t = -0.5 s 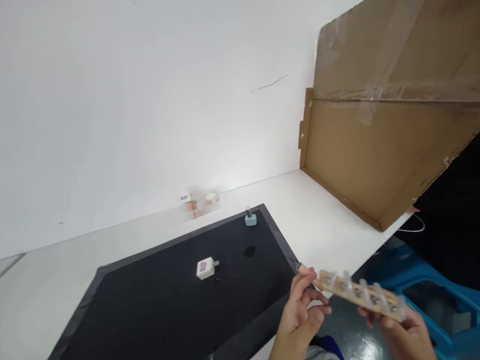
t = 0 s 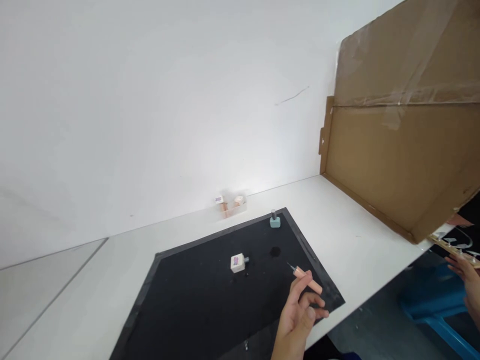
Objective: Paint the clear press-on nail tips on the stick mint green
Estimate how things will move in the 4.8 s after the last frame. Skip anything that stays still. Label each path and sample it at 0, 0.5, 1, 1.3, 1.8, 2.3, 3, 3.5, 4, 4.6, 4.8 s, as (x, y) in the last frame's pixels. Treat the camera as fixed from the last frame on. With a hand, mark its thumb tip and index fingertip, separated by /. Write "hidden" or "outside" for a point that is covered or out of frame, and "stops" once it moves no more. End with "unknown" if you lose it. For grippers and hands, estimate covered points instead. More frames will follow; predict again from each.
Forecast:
white square polish bottle: (238, 263) (238, 263) (238, 263) (238, 263) (238, 263) (237, 263) (228, 262) (230, 266) stops
peach polish brush cap: (307, 280) (251, 306) (231, 302) (234, 289) (253, 232) (254, 237) (250, 243) (244, 255) stops
left hand: (310, 308)/(310, 276) (249, 336)/(255, 300) (229, 333)/(236, 295) (229, 320)/(240, 283) (227, 279)/(229, 257) (229, 269)/(233, 258) (216, 267)/(221, 257) (220, 269)/(223, 261) (222, 270)/(224, 263) (217, 271)/(218, 264) (219, 275)/(221, 267)

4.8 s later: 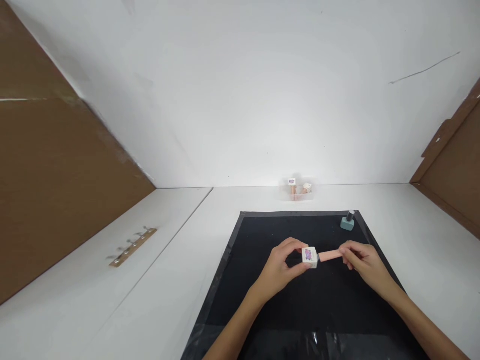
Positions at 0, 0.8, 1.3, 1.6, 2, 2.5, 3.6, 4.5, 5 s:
white square polish bottle: (310, 257) (311, 258) (311, 262) (311, 258) (310, 259) (313, 262) (326, 252) (304, 198) (298, 184)
peach polish brush cap: (331, 255) (334, 258) (333, 262) (334, 256) (332, 257) (335, 260) hidden hidden (302, 190)
white square bottle of mint green polish: (293, 182) (293, 182) (293, 182) (293, 182) (293, 182) (293, 182) (293, 182) (289, 178) (292, 201)
peach brush cap with mint green brush: (293, 191) (293, 191) (293, 191) (293, 191) (293, 191) (293, 191) (293, 191) (292, 189) (296, 217)
left hand: (311, 262)/(309, 253) (312, 263)/(311, 253) (314, 270)/(311, 258) (312, 265)/(310, 254) (311, 264)/(309, 254) (312, 266)/(311, 256) (310, 248)/(328, 248) (293, 173)/(289, 171) (292, 196)/(291, 194)
right hand: (336, 248)/(341, 264) (341, 258)/(339, 255) (337, 251)/(331, 251) (342, 259)/(335, 249) (340, 254)/(337, 260) (338, 260)/(337, 264) (320, 257)/(308, 241) unknown

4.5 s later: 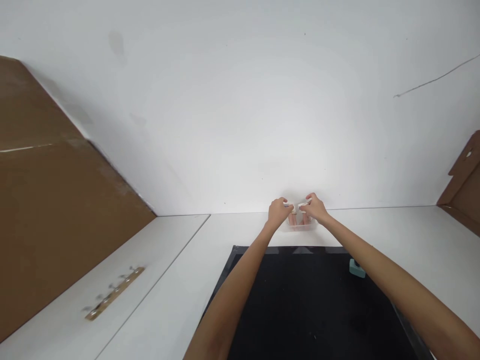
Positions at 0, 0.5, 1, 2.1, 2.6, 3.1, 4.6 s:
white square polish bottle: (301, 239) (297, 215) (297, 215) (293, 207) stops
peach polish brush cap: hidden (302, 222) (302, 222) hidden (290, 218) (294, 219) (294, 219)
white square bottle of mint green polish: (288, 206) (289, 239) (296, 279) (294, 280) (294, 279) (288, 272) (322, 308)
peach brush cap with mint green brush: (292, 218) (295, 258) (303, 304) (302, 307) (302, 306) (297, 296) (340, 346)
left hand: (291, 202)/(287, 198) (288, 234)/(288, 230) (292, 276)/(293, 268) (287, 278)/(291, 272) (288, 277)/(291, 272) (283, 267)/(284, 263) (101, 314)/(103, 317)

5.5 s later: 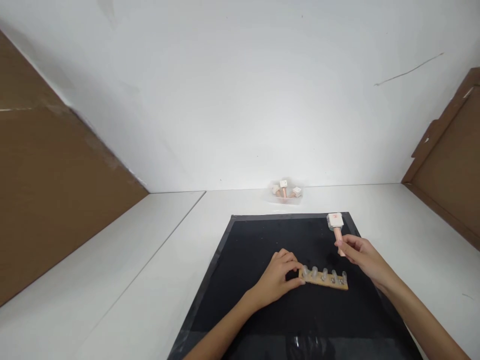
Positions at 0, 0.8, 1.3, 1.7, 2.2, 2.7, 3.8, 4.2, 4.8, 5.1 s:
wooden stick with clear nail tips: (324, 279) (321, 277) (321, 277) (321, 277) (321, 277) (330, 282) (291, 265) (298, 276) (318, 277) (318, 277)
white square bottle of mint green polish: (335, 221) (323, 232) (311, 248) (309, 246) (320, 229) (324, 227) (324, 228) (325, 228) (325, 229) (313, 249)
peach brush cap with mint green brush: (340, 241) (343, 237) (332, 250) (331, 245) (341, 232) (345, 231) (345, 231) (346, 231) (347, 231) (334, 246)
left hand: (306, 281)/(305, 273) (303, 246)/(305, 228) (308, 248)/(306, 237) (307, 245)/(305, 240) (294, 271)/(304, 253) (302, 276)/(310, 270) (299, 238)/(302, 247) (311, 256)/(309, 273) (314, 253)/(320, 259) (309, 259)/(308, 234)
right hand: (333, 240)/(340, 254) (342, 237)/(335, 242) (330, 249)/(323, 252) (329, 245)/(324, 248) (340, 229)/(336, 235) (345, 228)/(341, 234) (346, 229)/(341, 233) (346, 229)/(342, 233) (348, 229)/(343, 234) (335, 240)/(332, 250)

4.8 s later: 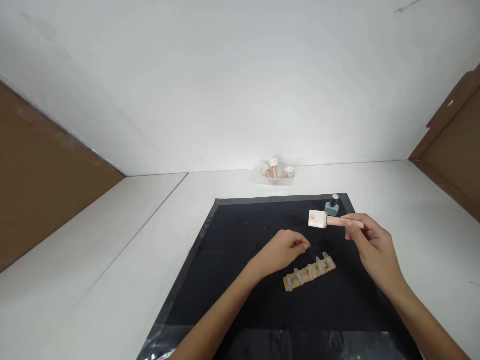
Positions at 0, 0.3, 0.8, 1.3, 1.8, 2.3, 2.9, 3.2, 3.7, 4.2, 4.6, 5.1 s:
white square bottle of mint green polish: (317, 219) (299, 244) (285, 247) (283, 253) (283, 250) (279, 250) (282, 253) (279, 251) (276, 250) (266, 244) (259, 246) (258, 244)
peach brush cap with mint green brush: (345, 222) (327, 241) (311, 256) (308, 257) (311, 253) (308, 251) (312, 248) (316, 243) (318, 240) (323, 237) (325, 238) (326, 241)
left hand: (304, 245)/(311, 251) (294, 257)/(295, 225) (287, 249)/(288, 236) (283, 236)/(283, 245) (282, 236)/(283, 244) (278, 236)/(280, 243) (284, 242)/(282, 246) (280, 240)/(279, 244) (279, 238)/(278, 243) (259, 231)/(273, 230) (248, 228)/(274, 227) (248, 224)/(272, 226)
right hand: (347, 219)/(340, 225) (329, 233)/(324, 245) (309, 255)/(304, 266) (314, 261)/(301, 258) (314, 255)/(305, 250) (317, 251)/(305, 248) (318, 248)/(312, 253) (321, 245)/(319, 249) (323, 243)/(322, 244) (329, 236)/(327, 236) stops

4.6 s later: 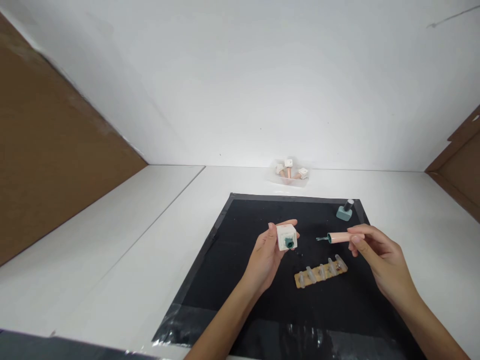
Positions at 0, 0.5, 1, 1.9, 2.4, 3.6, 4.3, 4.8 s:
wooden stick with clear nail tips: (321, 272) (321, 272) (321, 272) (321, 272) (321, 272) (321, 272) (334, 267) (327, 271)
peach brush cap with mint green brush: (345, 238) (346, 240) (347, 240) (347, 240) (347, 240) (353, 240) (379, 233) (345, 242)
left hand: (278, 220)/(295, 223) (276, 216)/(293, 222) (277, 224)/(284, 216) (284, 226)/(287, 219) (285, 227)/(280, 223) (282, 289)/(288, 276) (328, 267)/(316, 253) (319, 261)/(308, 261)
right hand: (351, 235)/(346, 235) (352, 234)/(345, 236) (352, 234)/(346, 237) (352, 234)/(346, 236) (351, 234)/(346, 236) (360, 232)/(351, 234) (381, 228)/(378, 235) (344, 242)/(334, 243)

